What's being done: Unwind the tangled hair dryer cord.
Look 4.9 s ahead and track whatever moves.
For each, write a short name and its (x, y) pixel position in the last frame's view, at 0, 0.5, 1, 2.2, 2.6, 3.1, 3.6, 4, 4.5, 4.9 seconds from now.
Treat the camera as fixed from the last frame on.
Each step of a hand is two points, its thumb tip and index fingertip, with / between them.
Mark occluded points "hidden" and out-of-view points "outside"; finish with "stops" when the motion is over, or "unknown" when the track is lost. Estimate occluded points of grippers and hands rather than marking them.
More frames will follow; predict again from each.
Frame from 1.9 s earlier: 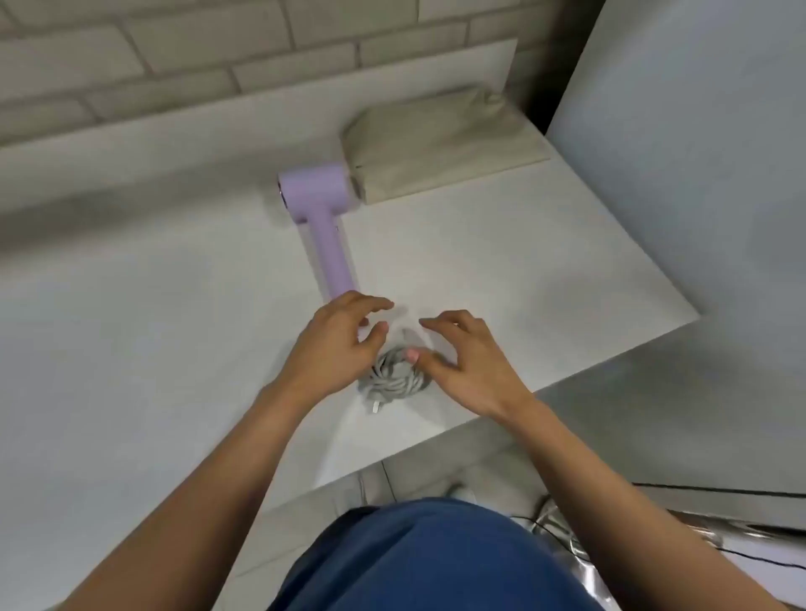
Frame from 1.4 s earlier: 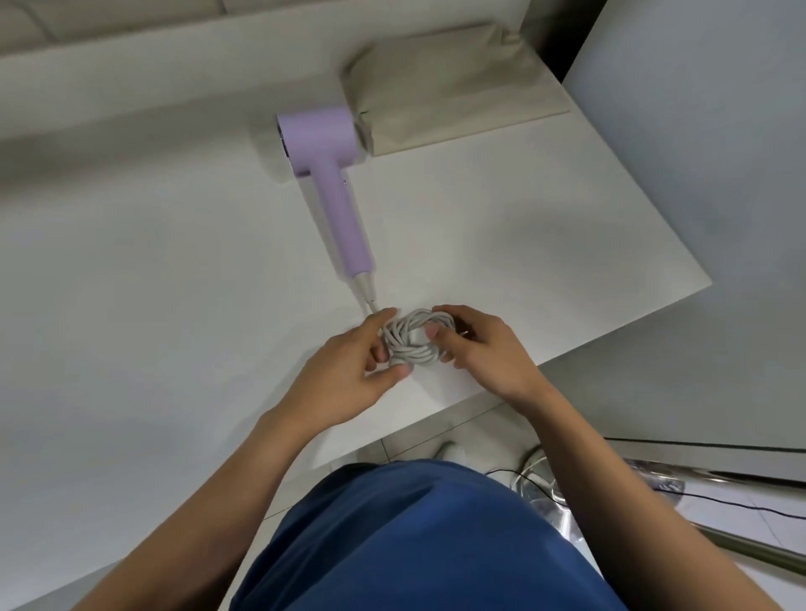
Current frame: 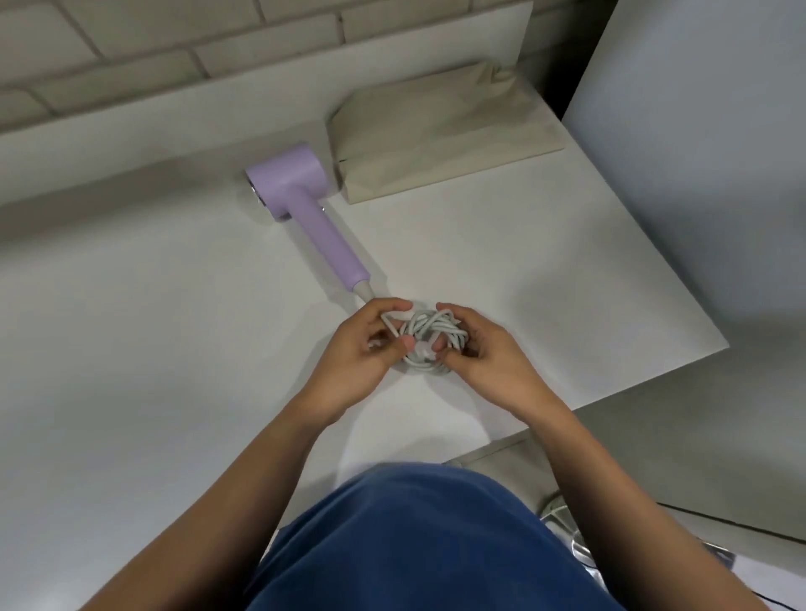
purple hair dryer's gray power cord: (428, 338) (430, 340) (420, 353) (409, 354) (406, 351) (406, 349) (408, 343) (394, 340) (392, 324) (387, 328)
left hand: (411, 337)/(411, 309) (402, 328)/(358, 308) (409, 360)/(390, 337) (398, 352)/(387, 332) (396, 349)/(389, 325) (398, 348)/(398, 334) (393, 333)/(399, 327) (376, 333)/(381, 323) (369, 318)/(375, 306) (361, 320)/(372, 309)
right hand: (433, 347)/(431, 307) (447, 325)/(446, 320) (444, 339)/(441, 333) (425, 354)/(425, 329) (430, 338)/(422, 325) (424, 341)/(422, 331) (431, 334)/(427, 322) (432, 322)/(432, 307) (504, 284)/(521, 260) (472, 306)/(495, 285)

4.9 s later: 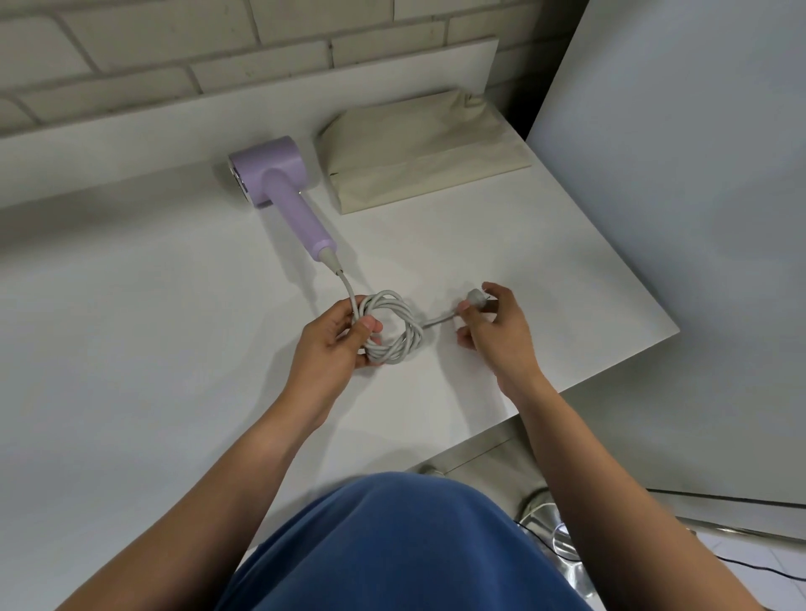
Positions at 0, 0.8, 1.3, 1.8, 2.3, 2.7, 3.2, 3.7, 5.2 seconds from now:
purple hair dryer's gray power cord: (389, 326) (388, 333) (396, 333) (410, 321) (398, 324) (410, 320) (395, 326) (400, 325) (424, 286)
left hand: (367, 318)/(377, 308) (373, 321)/(378, 311) (405, 358)/(408, 360) (387, 358)/(394, 347) (407, 352)/(410, 361) (383, 357)/(395, 349) (409, 337)/(412, 336) (380, 357)/(407, 327) (374, 366)/(375, 344)
right hand: (465, 304)/(483, 285) (411, 334)/(417, 362) (419, 338)/(425, 373) (437, 315)/(443, 350) (423, 327)/(431, 360) (437, 316)/(449, 354) (420, 334)/(425, 364) (426, 328)/(439, 356) (456, 289)/(450, 311)

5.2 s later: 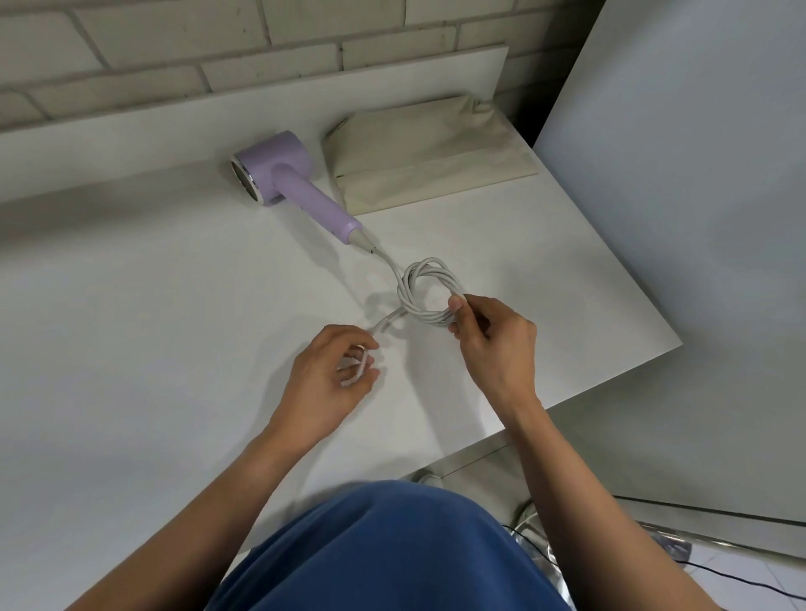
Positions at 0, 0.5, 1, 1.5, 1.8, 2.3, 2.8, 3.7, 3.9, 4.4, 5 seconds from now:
purple hair dryer's gray power cord: (428, 292) (428, 308) (420, 324) (399, 346) (402, 342) (407, 343) (404, 340) (401, 340) (402, 340) (398, 344) (387, 340)
left hand: (375, 371)/(377, 349) (357, 345)/(369, 337) (398, 322)/(401, 337) (394, 335)/(396, 344) (381, 336)/(392, 339) (385, 334)/(392, 343) (378, 333)/(387, 343) (375, 327)/(382, 338) (378, 329)/(383, 341) (372, 330)/(384, 339) (363, 329)/(367, 324)
right hand: (460, 296)/(453, 318) (457, 311)/(445, 331) (446, 327)/(436, 349) (415, 340)/(393, 327) (419, 324)/(407, 318) (430, 326)/(417, 295) (442, 276)/(445, 277) (419, 303)/(429, 302) (423, 303)/(432, 300) (416, 329)/(418, 330) (477, 293)/(471, 291)

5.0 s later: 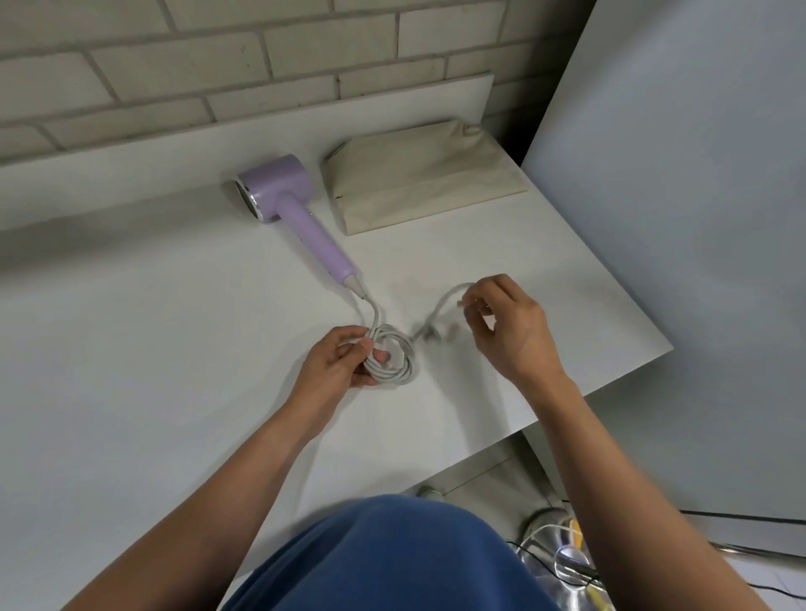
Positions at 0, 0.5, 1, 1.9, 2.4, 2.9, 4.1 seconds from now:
left hand: (366, 342)/(370, 337) (355, 335)/(355, 330) (356, 334)/(355, 329) (390, 376)/(388, 397) (363, 397)/(367, 398) (381, 373)/(370, 385) (346, 403)/(363, 369)
right hand: (476, 304)/(470, 303) (484, 349)/(465, 335) (393, 342)/(400, 336) (392, 354)/(389, 356) (394, 353)/(401, 358) (395, 354)/(405, 369) (397, 354)/(401, 368)

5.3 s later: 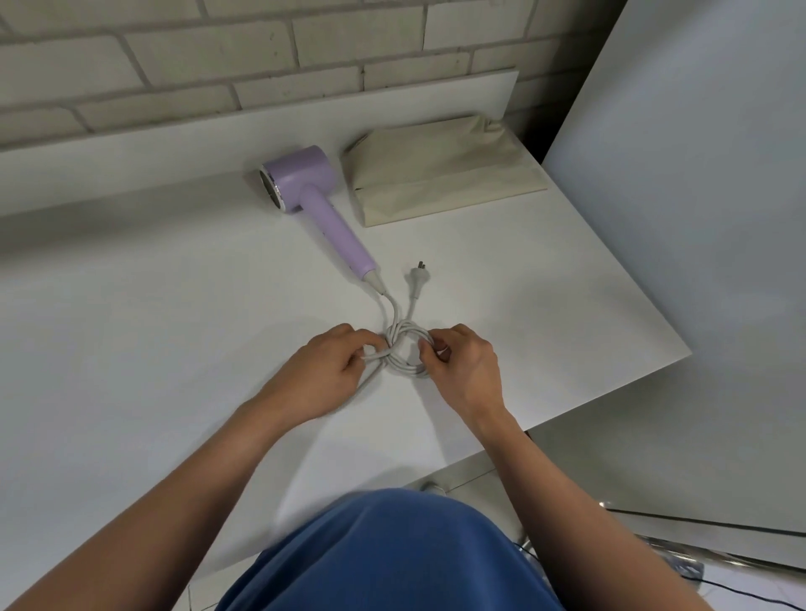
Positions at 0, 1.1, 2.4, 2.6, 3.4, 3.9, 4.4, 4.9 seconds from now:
purple hair dryer's gray power cord: (404, 348) (404, 346) (408, 349) (413, 349) (423, 314) (405, 329) (398, 339) (400, 337)
left hand: (358, 353)/(384, 347) (332, 355)/(378, 335) (363, 335)/(375, 341) (347, 338)/(359, 346) (393, 299)/(399, 321) (395, 320)/(400, 320) (388, 317)/(395, 324) (385, 312)/(394, 327)
right hand: (428, 341)/(432, 358) (427, 338)/(429, 343) (435, 334)/(434, 337) (438, 332)/(438, 336) (450, 297)/(446, 302) (424, 326)/(409, 295) (397, 295)/(402, 304) (411, 297)/(402, 303)

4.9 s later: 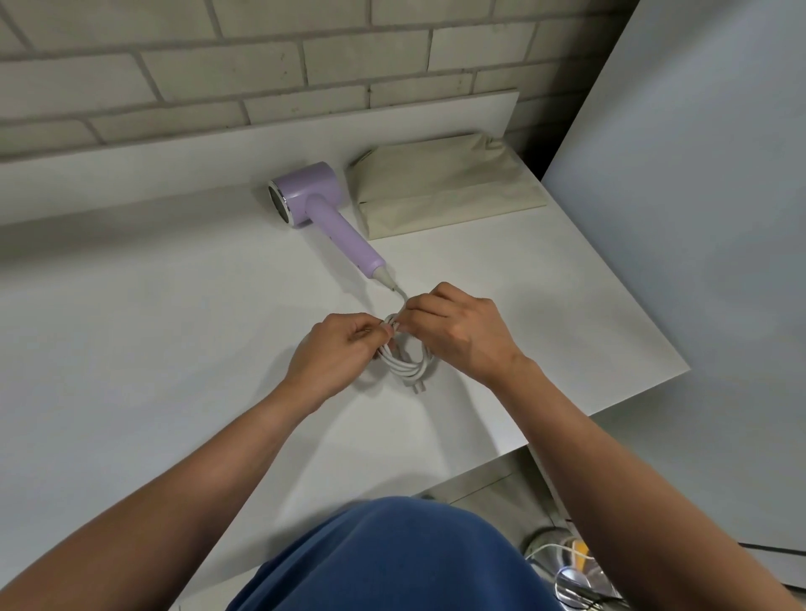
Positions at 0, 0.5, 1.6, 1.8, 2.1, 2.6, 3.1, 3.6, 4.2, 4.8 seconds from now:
purple hair dryer's gray power cord: (403, 349) (403, 342) (396, 346) (396, 347) (397, 337) (394, 345) (396, 332) (390, 336) (391, 318) (392, 321)
left hand: (388, 325)/(397, 339) (383, 323)/(389, 332) (384, 325)/(392, 328) (384, 330)/(391, 330) (381, 325)/(388, 325) (383, 328)/(390, 325) (387, 320)/(391, 312) (386, 321)/(390, 313) (392, 311)/(395, 301) (382, 304)/(391, 302)
right hand: (414, 310)/(405, 316) (438, 303)/(434, 293) (409, 319)/(399, 299) (405, 317)/(411, 313) (450, 264)/(453, 265) (406, 315)/(403, 309) (431, 271)/(433, 267) (407, 316)/(402, 307) (434, 291)/(418, 268) (431, 274)/(434, 272)

